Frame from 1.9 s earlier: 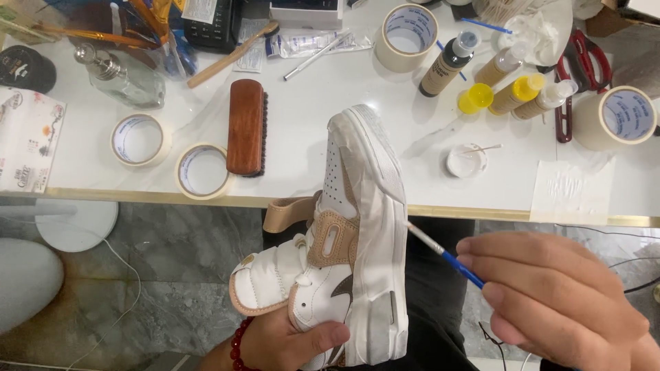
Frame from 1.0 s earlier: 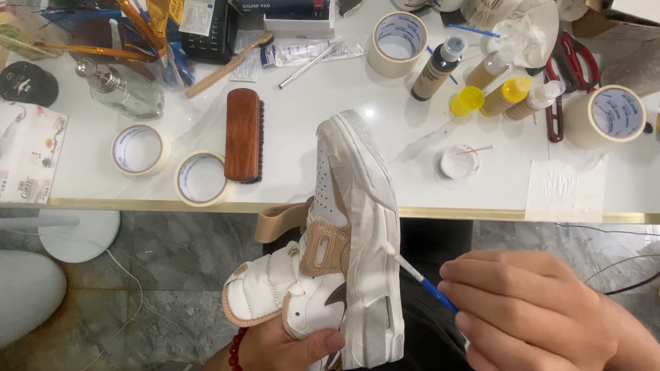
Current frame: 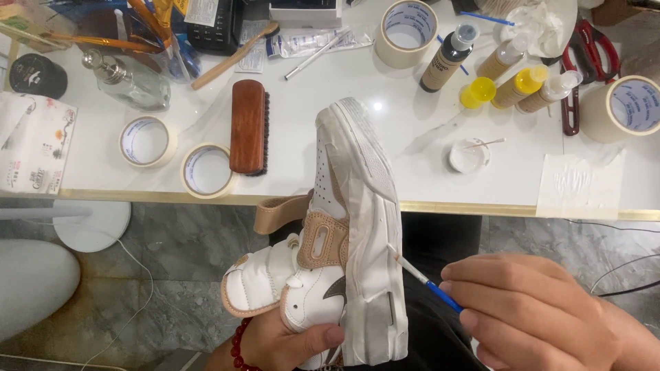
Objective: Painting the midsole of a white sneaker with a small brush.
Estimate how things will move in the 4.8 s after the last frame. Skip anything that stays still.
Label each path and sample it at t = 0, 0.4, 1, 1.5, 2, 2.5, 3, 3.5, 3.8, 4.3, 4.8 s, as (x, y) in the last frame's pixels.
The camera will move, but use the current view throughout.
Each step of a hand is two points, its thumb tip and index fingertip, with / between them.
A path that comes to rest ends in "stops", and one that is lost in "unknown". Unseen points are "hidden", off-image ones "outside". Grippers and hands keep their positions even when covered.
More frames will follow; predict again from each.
small blue paintbrush: (457, 307) (465, 308) (443, 330) (436, 336) (452, 319) (457, 291) (467, 311) (445, 324) (446, 294) (458, 276) (459, 283)
left hand: (337, 331)/(347, 278) (334, 328)/(346, 275) (337, 328)/(349, 281) (343, 328)/(355, 288) (339, 329)/(352, 277) (344, 334)/(357, 306) (348, 329)/(359, 274) (346, 330)/(355, 276) (339, 333)/(349, 274) (347, 333)/(353, 291) (347, 336)/(348, 260)
right hand: (466, 329)/(473, 298) (469, 333)/(469, 304) (454, 352)/(464, 326) (441, 353)/(449, 326) (464, 345)/(464, 314) (459, 314)/(458, 292) (459, 338)/(467, 311) (447, 338)/(455, 319) (446, 319)/(462, 288) (456, 312)/(470, 275) (463, 316)/(474, 279)

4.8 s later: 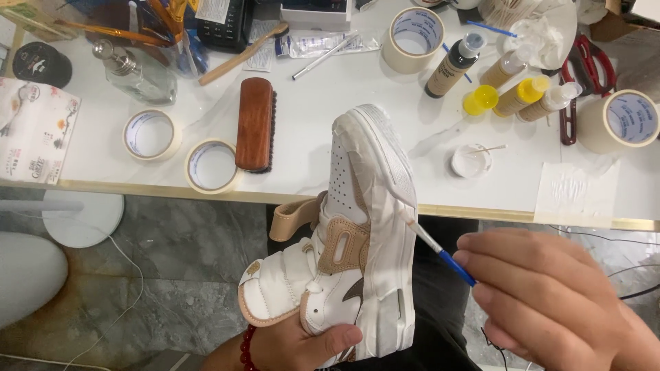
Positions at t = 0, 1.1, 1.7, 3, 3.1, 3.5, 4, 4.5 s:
small blue paintbrush: (471, 281) (483, 302) (484, 295) (467, 326) (453, 317) (443, 314) (483, 260) (474, 306)
left hand: (354, 332)/(353, 258) (363, 340)/(369, 286) (361, 340)/(366, 279) (340, 332)/(353, 264) (341, 331)/(355, 260) (344, 326)/(356, 264) (343, 323)/(350, 257) (343, 318)/(353, 254)
right hand: (475, 314)/(486, 277) (484, 340)/(494, 305) (489, 336)/(492, 295) (466, 345)/(467, 324) (459, 344)/(463, 317) (449, 339)/(451, 314) (487, 282)/(483, 254) (461, 329)/(458, 294)

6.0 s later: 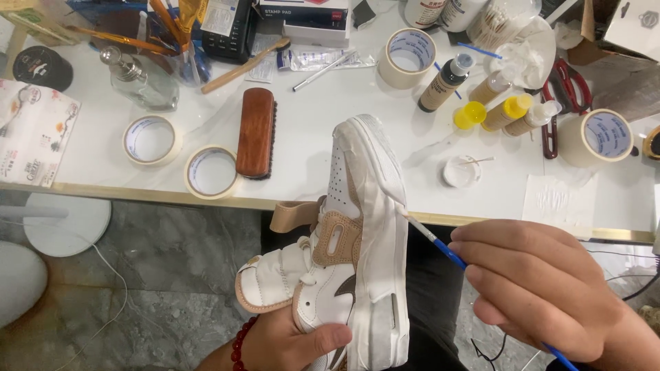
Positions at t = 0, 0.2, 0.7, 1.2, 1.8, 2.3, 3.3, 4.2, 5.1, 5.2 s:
small blue paintbrush: (466, 268) (477, 268) (473, 272) (468, 280) (446, 304) (472, 273) (481, 273) (494, 273) (496, 274) (499, 273)
left hand: (343, 331)/(350, 267) (345, 336)/(354, 272) (343, 332)/(351, 264) (343, 333)/(352, 268) (340, 328)/(349, 266) (342, 332)/(347, 272) (342, 335)/(350, 299) (351, 342)/(346, 267) (356, 344)/(351, 274) (353, 344)/(349, 271)
right hand: (465, 298)/(478, 261) (484, 309)/(486, 265) (487, 300)/(482, 266) (483, 302)/(477, 279) (457, 316)/(462, 299) (488, 294)/(473, 271) (504, 277)/(495, 262) (508, 285)/(503, 260) (511, 288)/(508, 262) (513, 287)/(512, 265)

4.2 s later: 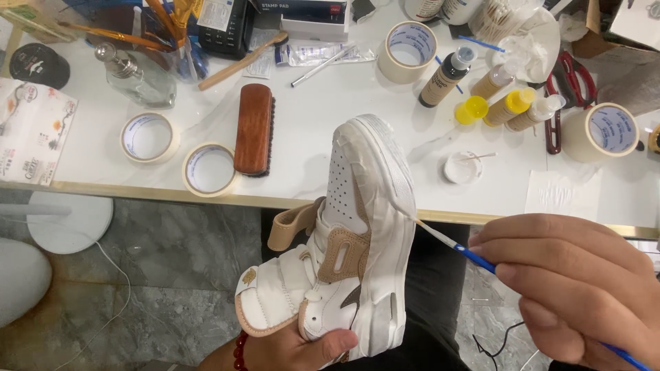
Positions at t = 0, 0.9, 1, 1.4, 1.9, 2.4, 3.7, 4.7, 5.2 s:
white and tan sneaker: (354, 249) (358, 252) (355, 251) (349, 251) (343, 245) (340, 241) (340, 232) (342, 227) (339, 226)
small blue paintbrush: (494, 269) (496, 271) (500, 269) (480, 281) (453, 308) (449, 320) (464, 302) (454, 279) (484, 290)
left hand: (351, 339)/(346, 264) (357, 341)/(352, 271) (354, 341)/(350, 268) (348, 339)/(342, 269) (343, 341)/(345, 306) (337, 334)/(347, 280) (335, 313)/(338, 259) stops
right hand: (509, 281)/(504, 257) (512, 284)/(509, 258) (514, 284)/(513, 261) (494, 288)/(493, 270) (447, 312)/(470, 301) (456, 324)/(470, 313) (469, 315)/(460, 295) (462, 286)/(456, 264) (476, 296)/(462, 286)

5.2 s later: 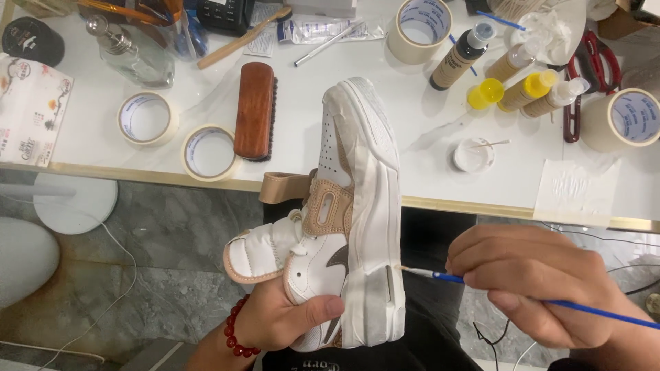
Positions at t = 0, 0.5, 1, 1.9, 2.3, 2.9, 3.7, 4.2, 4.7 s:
white and tan sneaker: (343, 216) (350, 226) (347, 209) (376, 85) (383, 89) (377, 102) (365, 132) (369, 142) (355, 132)
small blue paintbrush: (495, 289) (511, 229) (488, 287) (549, 216) (545, 181) (533, 179) (493, 210) (468, 233) (560, 214)
left hand: (338, 303)/(343, 245) (342, 315)/(352, 265) (334, 291)/(342, 236) (363, 176)/(365, 146) (374, 174)/(378, 127) (367, 190)/(371, 149) (358, 227)/(364, 196) (369, 235)/(372, 219) (345, 208)/(347, 171)
right hand: (486, 295)/(471, 284) (515, 223)/(504, 214) (489, 288)/(488, 274) (558, 213)/(540, 205) (523, 164)/(523, 154) (511, 169)/(522, 153) (485, 221)/(496, 203) (456, 244)/(476, 227) (591, 215)/(570, 206)

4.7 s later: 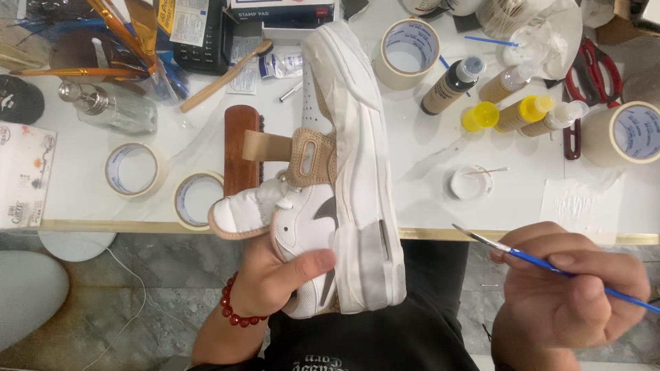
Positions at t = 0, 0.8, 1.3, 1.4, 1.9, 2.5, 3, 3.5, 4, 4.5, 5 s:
white and tan sneaker: (332, 177) (277, 207) (329, 301) (339, 328) (374, 361) (374, 346) (379, 330) (386, 322) (375, 311) (327, 357) (300, 298)
small blue paintbrush: (552, 268) (444, 282) (466, 349) (479, 363) outside outside outside (480, 332) (467, 307) (599, 337) (505, 151)
left hand: (324, 262)/(328, 216) (279, 269)/(286, 222) (245, 353)/(310, 316) outside/(319, 339) (306, 313)/(339, 325) outside outside outside outside/(395, 344) outside outside/(321, 349)
right hand: (584, 274)/(563, 257) (454, 304)/(439, 273) outside/(441, 332) outside/(456, 342) outside/(474, 359) (389, 370)/outside (395, 353)/(410, 354) (413, 326)/(440, 317) (427, 325)/(444, 286) (596, 342)/(593, 287) (496, 144)/(491, 147)

